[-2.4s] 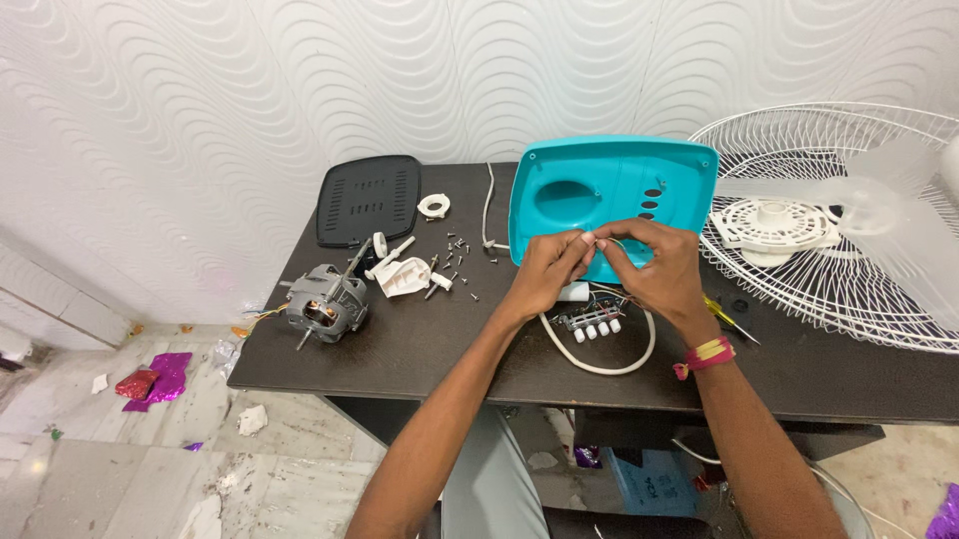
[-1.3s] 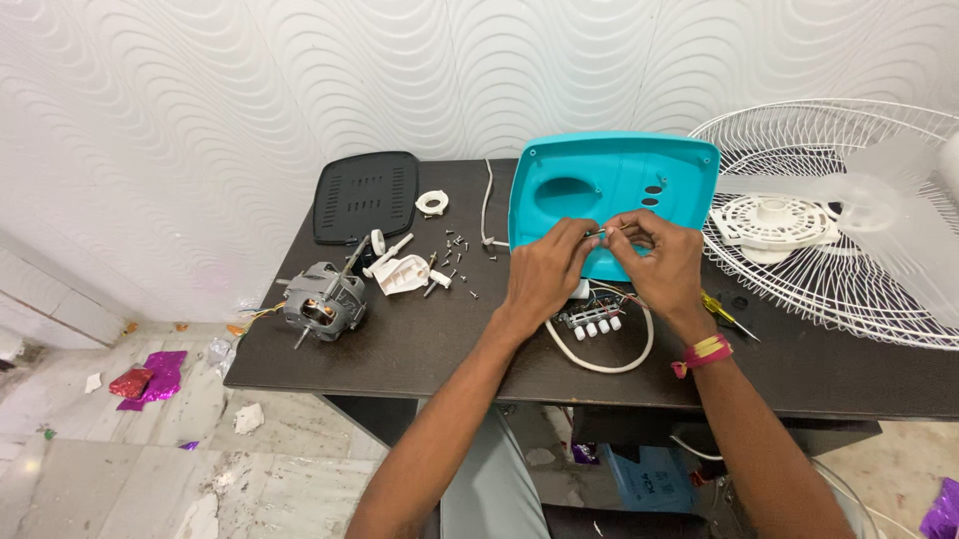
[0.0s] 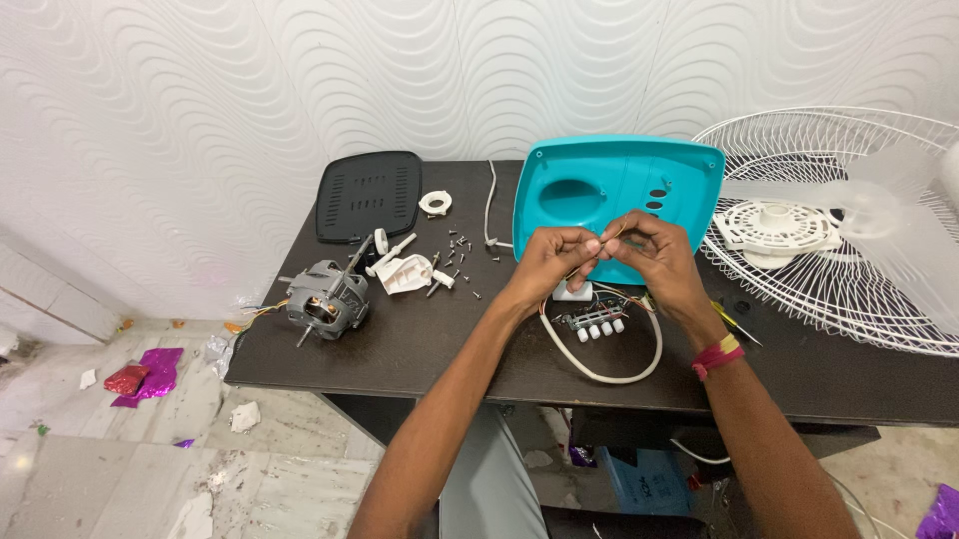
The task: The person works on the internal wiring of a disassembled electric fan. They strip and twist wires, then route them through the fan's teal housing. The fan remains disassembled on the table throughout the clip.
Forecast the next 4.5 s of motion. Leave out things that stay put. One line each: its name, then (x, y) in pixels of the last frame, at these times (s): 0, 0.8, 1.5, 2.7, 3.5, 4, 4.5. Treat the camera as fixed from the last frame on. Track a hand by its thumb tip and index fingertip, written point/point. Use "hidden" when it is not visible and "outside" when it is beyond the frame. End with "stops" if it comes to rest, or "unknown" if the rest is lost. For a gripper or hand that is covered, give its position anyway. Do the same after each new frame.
left hand: (598, 242)/(606, 256) (588, 231)/(594, 231) (585, 231)/(591, 237) (594, 235)/(593, 234) (595, 243)/(592, 233) (596, 237)/(600, 233) (593, 235)/(592, 236)
right hand: (610, 245)/(606, 241) (602, 248)/(607, 221) (610, 232)/(605, 230) (609, 237)/(609, 220) (604, 241)/(610, 234) (612, 234)/(610, 232) (605, 237)/(602, 233)

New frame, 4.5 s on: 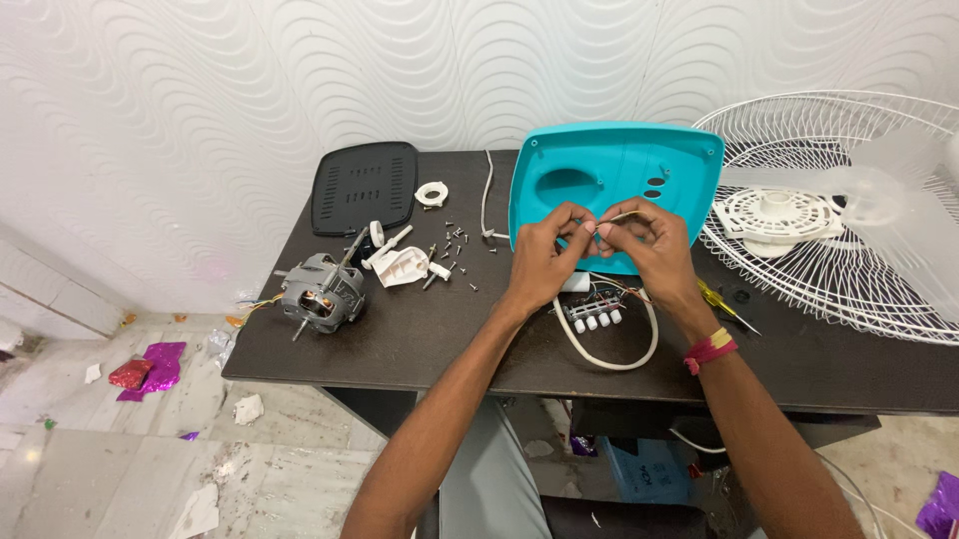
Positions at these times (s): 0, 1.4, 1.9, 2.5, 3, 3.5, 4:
left hand: (592, 225)/(591, 225) (586, 225)/(589, 217) (592, 230)/(600, 226) (589, 225)/(597, 231) (592, 226)/(599, 235) (602, 237)/(607, 242) (592, 232)/(599, 235)

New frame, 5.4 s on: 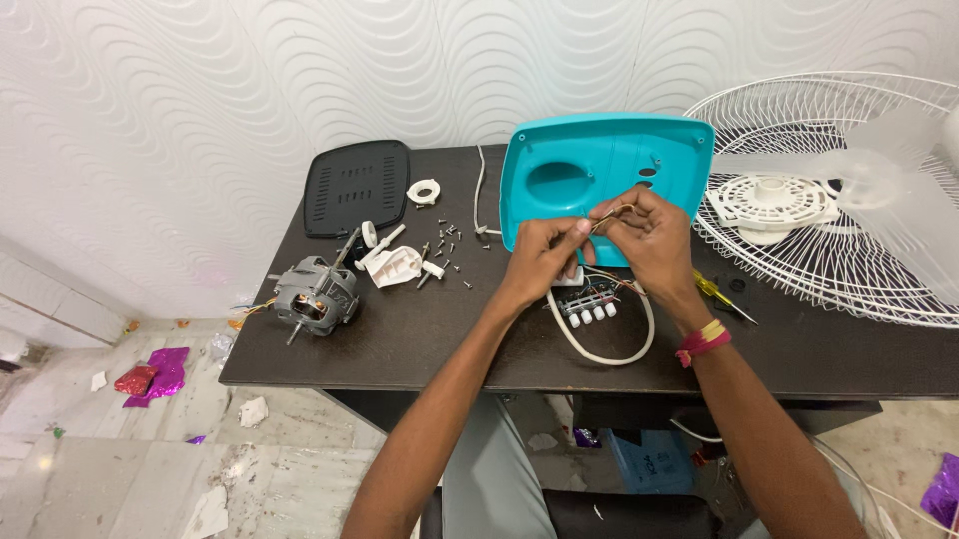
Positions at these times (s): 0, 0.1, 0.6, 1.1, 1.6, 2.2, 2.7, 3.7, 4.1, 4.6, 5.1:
left hand: (590, 222)/(597, 249) (587, 221)/(598, 245) (581, 219)/(588, 241) (554, 196)/(566, 207) (559, 195)/(563, 200) (575, 208)/(578, 235) (575, 210)/(582, 238) (579, 211)/(579, 226) stops
right hand: (604, 218)/(607, 212) (602, 216)/(613, 203) (602, 215)/(614, 183) (562, 277)/(570, 273) (554, 297)/(556, 287) (588, 220)/(586, 211) (592, 216)/(589, 217) (595, 217)/(584, 220) (600, 214)/(586, 221) (586, 231)/(589, 216) (594, 220)/(592, 214)

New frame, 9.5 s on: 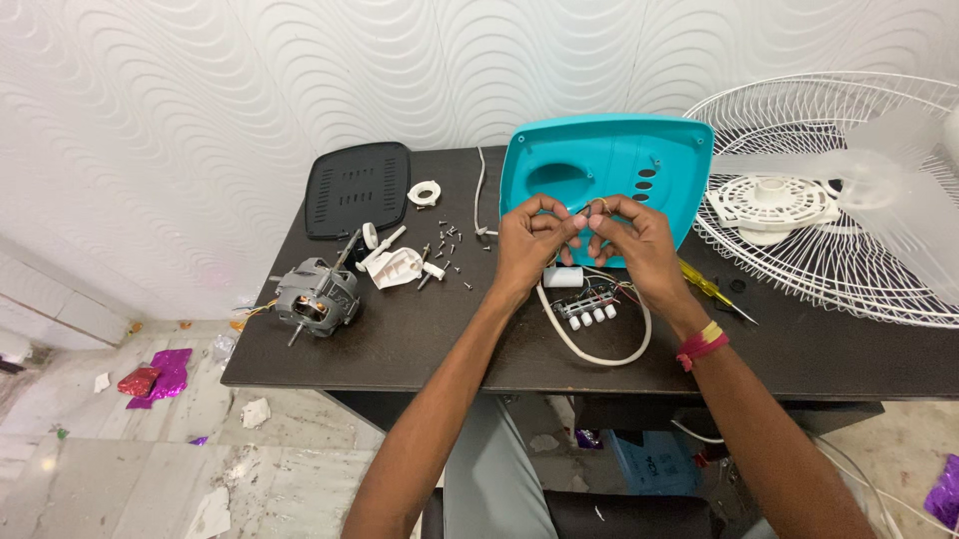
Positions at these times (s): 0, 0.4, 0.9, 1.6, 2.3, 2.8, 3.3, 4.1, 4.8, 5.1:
white cable with coloured wire ends: (584, 356) (585, 357) (587, 357) (586, 358) (586, 359) (588, 353) (606, 298) (637, 275) (611, 200) (566, 190)
left hand: (582, 219)/(570, 217) (583, 221)/(572, 220) (585, 223)/(581, 217) (580, 218)/(581, 222) (575, 218)/(581, 223) (553, 205)/(563, 214) (540, 218)/(548, 224) (503, 218)/(502, 222) (513, 213)/(526, 224) (510, 207)/(524, 222)
right hand: (594, 219)/(586, 220) (594, 218)/(586, 222) (599, 213)/(594, 221) (591, 219)/(586, 211) (586, 223)/(579, 209) (573, 234)/(584, 217) (599, 304)/(599, 283) (655, 284)/(650, 268) (618, 204)/(618, 203) (579, 201)/(573, 202)

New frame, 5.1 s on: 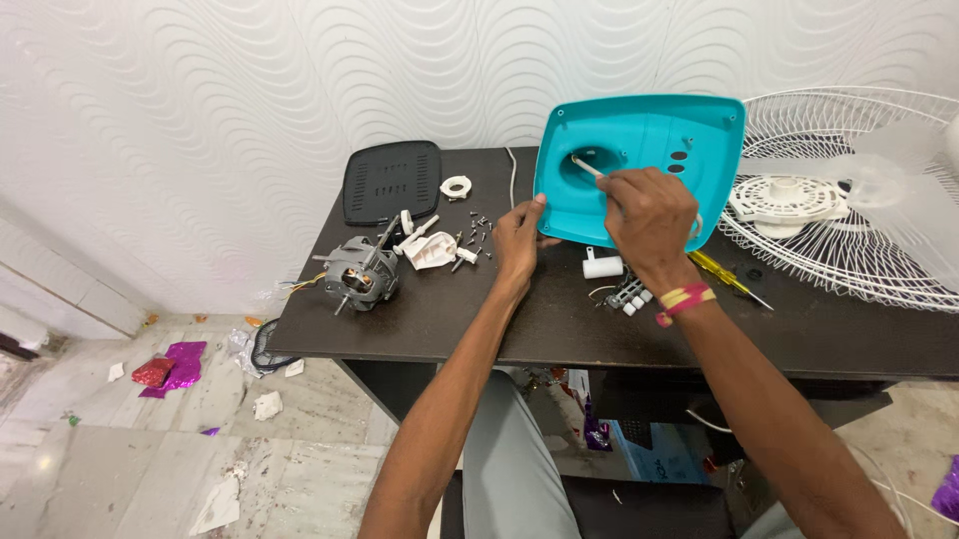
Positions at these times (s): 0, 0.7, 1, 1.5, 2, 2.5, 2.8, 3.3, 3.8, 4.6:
white cable with coloured wire ends: (598, 175) (620, 165) (625, 177) (615, 191) (625, 174) (634, 185) (628, 192) (631, 184) (620, 183) (607, 187)
right hand: (609, 186)/(604, 186) (633, 175)/(632, 170) (636, 188)/(635, 184) (632, 214)/(621, 197) (638, 197)/(634, 179) (639, 198)/(643, 183) (634, 202)/(641, 189) (645, 207)/(644, 194) (624, 213)/(625, 196) (615, 216)/(612, 197)

